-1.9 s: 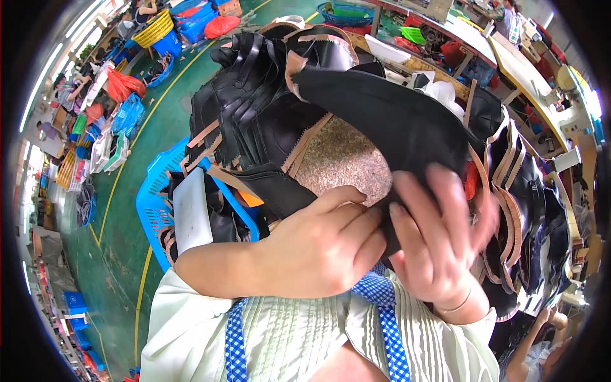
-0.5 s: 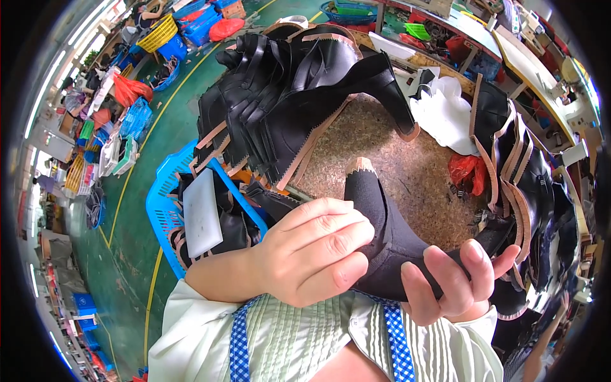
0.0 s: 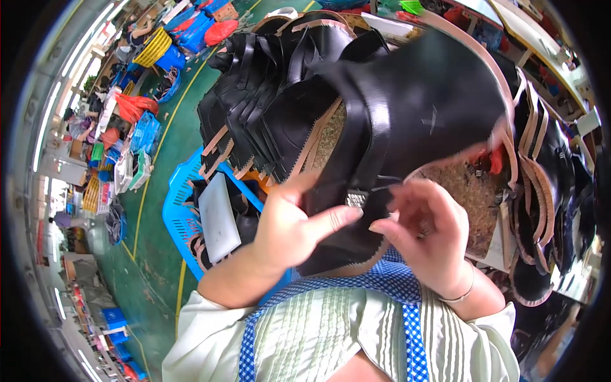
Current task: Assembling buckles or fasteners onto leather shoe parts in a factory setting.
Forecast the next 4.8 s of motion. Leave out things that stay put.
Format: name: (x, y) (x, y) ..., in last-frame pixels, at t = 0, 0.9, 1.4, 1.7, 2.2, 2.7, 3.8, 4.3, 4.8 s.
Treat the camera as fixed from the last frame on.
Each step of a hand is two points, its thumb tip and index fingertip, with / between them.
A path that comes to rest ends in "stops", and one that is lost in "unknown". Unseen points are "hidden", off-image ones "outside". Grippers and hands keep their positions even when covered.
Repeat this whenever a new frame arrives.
black leather boot upper: (396, 129) (351, 150) (337, 170) (340, 158) (409, 126) (439, 117) (398, 157) (449, 126) (471, 142)
small metal buckle: (356, 199) hidden hidden hidden hidden hidden hidden (391, 219) hidden
left hand: (359, 213)/(354, 184) (359, 237)/(359, 221) (359, 242)/(357, 225) (359, 255)/(369, 227) (389, 255)/(384, 210) (398, 249)/(395, 218) (363, 241)/(377, 221) (378, 217)/(378, 211) (381, 223)/(381, 214)
right hand: (377, 224)/(396, 195) (381, 227)/(388, 220) (378, 235)/(391, 220) (377, 243)/(394, 224) (393, 245)/(411, 227) (408, 231)/(420, 228) (393, 247)/(391, 237) (391, 235)/(407, 226) (401, 231)/(410, 226)

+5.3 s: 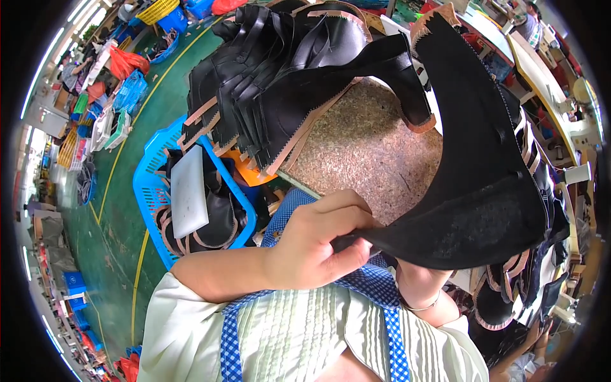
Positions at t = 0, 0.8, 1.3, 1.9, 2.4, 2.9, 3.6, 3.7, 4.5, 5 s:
black leather boot upper: (477, 181) (380, 145) (364, 161) (332, 188) (340, 193) (343, 199) (318, 161) (300, 156) (322, 181) (325, 187)
left hand: (372, 249)/(375, 230) (360, 249)/(366, 233) (335, 246)/(352, 232) (350, 215)/(367, 195) (347, 257)/(365, 240) (352, 258)/(370, 241) (331, 230)/(346, 202) (334, 222)/(347, 197) (326, 255)/(338, 238) (330, 255)/(336, 259)
right hand: (389, 245)/(397, 234) (374, 249)/(387, 237) (370, 251)/(377, 234) (370, 278)/(379, 263) (371, 286)/(383, 257) (377, 266)/(386, 253) (362, 211)/(363, 185) (360, 209)/(364, 195) (363, 269)/(375, 258) (360, 274)/(360, 269)

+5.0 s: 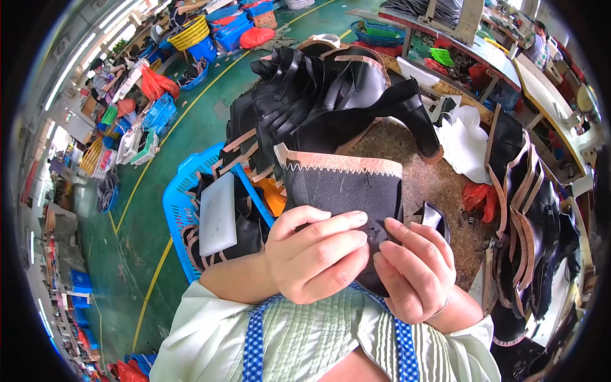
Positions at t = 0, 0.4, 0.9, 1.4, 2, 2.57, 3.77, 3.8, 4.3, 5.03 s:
black leather boot upper: (353, 199) (351, 200) (377, 250) (346, 254) (314, 257) (313, 262) (367, 214) (368, 211) (366, 232) (357, 228)
left hand: (356, 251)/(361, 249) (354, 262)/(357, 255) (332, 235)/(361, 217) (345, 221)/(367, 203) (358, 209)/(371, 197) (362, 215)/(372, 200) (352, 252)/(369, 227) (353, 257)/(369, 232) (353, 273)/(360, 246) (355, 275)/(363, 253)
right hand: (378, 268)/(378, 259) (373, 266)/(377, 260) (379, 246)/(380, 225) (374, 249)/(365, 233) (381, 244)/(374, 230) (386, 251)/(376, 243) (393, 256)/(394, 232) (394, 262)/(395, 237) (387, 275)/(389, 271) (385, 265)/(396, 241)

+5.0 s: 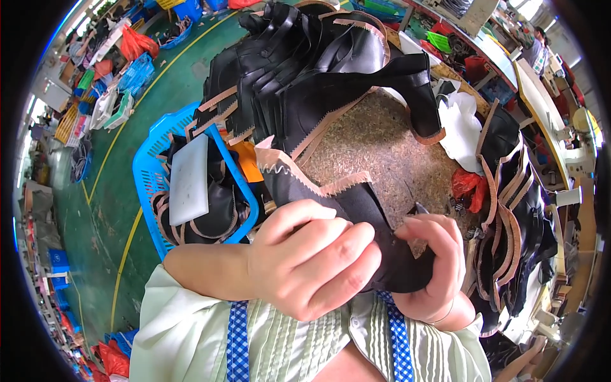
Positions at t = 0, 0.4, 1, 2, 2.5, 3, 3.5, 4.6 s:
black leather boot upper: (363, 215) (359, 218) (356, 246) (526, 185) (528, 220) stops
black leather boot upper: (334, 95) (334, 95) (334, 95) (373, 75) (366, 140) (387, 143) stops
left hand: (353, 268)/(367, 245) (355, 269)/(363, 263) (336, 247)/(368, 220) (369, 93)/(363, 66) (370, 111)/(364, 101) (364, 137)/(363, 119) (388, 213)/(388, 213) (370, 222)/(379, 210)
right hand: (385, 257)/(406, 233) (388, 281)/(383, 254) (372, 267)/(377, 246) (540, 215)/(549, 218) (532, 201)/(542, 191) (457, 201)/(455, 194) (392, 228)/(401, 220) (390, 231)/(392, 221)

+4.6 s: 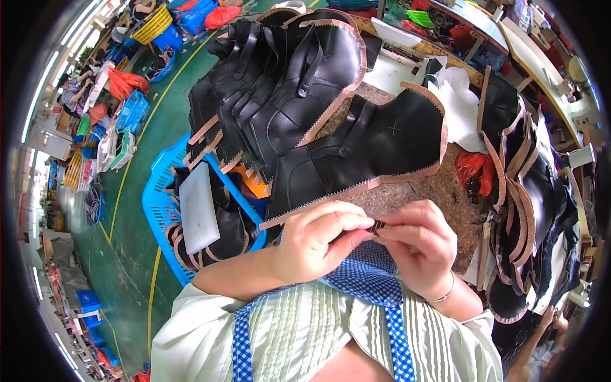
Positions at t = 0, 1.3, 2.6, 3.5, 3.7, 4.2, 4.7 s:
black leather boot upper: (358, 148) (317, 245) (331, 250) (370, 165) (366, 161) (368, 155) (381, 138)
small metal buckle: (376, 226) (385, 229) (367, 240) (373, 243) (372, 244) (372, 243) (378, 249)
left hand: (363, 234)/(368, 222) (354, 244)/(350, 226) (352, 244)/(348, 223) (355, 257)/(355, 240) (355, 252)/(356, 236) (353, 250)/(355, 231) (365, 261)/(359, 241)
right hand: (386, 240)/(383, 232) (381, 240)/(384, 230) (376, 237)/(372, 231) (373, 250)/(389, 241) (373, 250)/(388, 241) (373, 249)/(386, 239) (382, 256)/(395, 213)

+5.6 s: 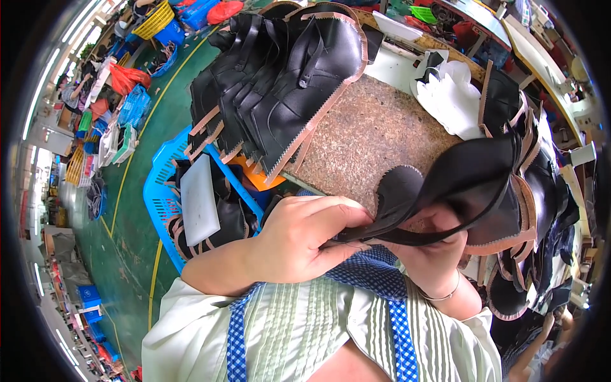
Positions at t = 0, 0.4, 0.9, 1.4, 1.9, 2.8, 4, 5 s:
black leather boot upper: (449, 191) (377, 175) (399, 203) (384, 199) (373, 207) (361, 199) (370, 262) (365, 215)
left hand: (352, 250)/(366, 220) (353, 247)/(372, 214) (351, 243)/(358, 241) (353, 263)/(356, 271) (354, 284)/(359, 284) (353, 262)/(367, 243) (337, 254)/(358, 223) (328, 253)/(359, 229)
right hand: (379, 238)/(395, 225) (395, 214)/(401, 202) (391, 248)/(400, 240) (394, 245)/(406, 250) (385, 275)/(390, 272) (386, 259)/(387, 245) (377, 242)/(377, 225) (377, 249)/(375, 244)

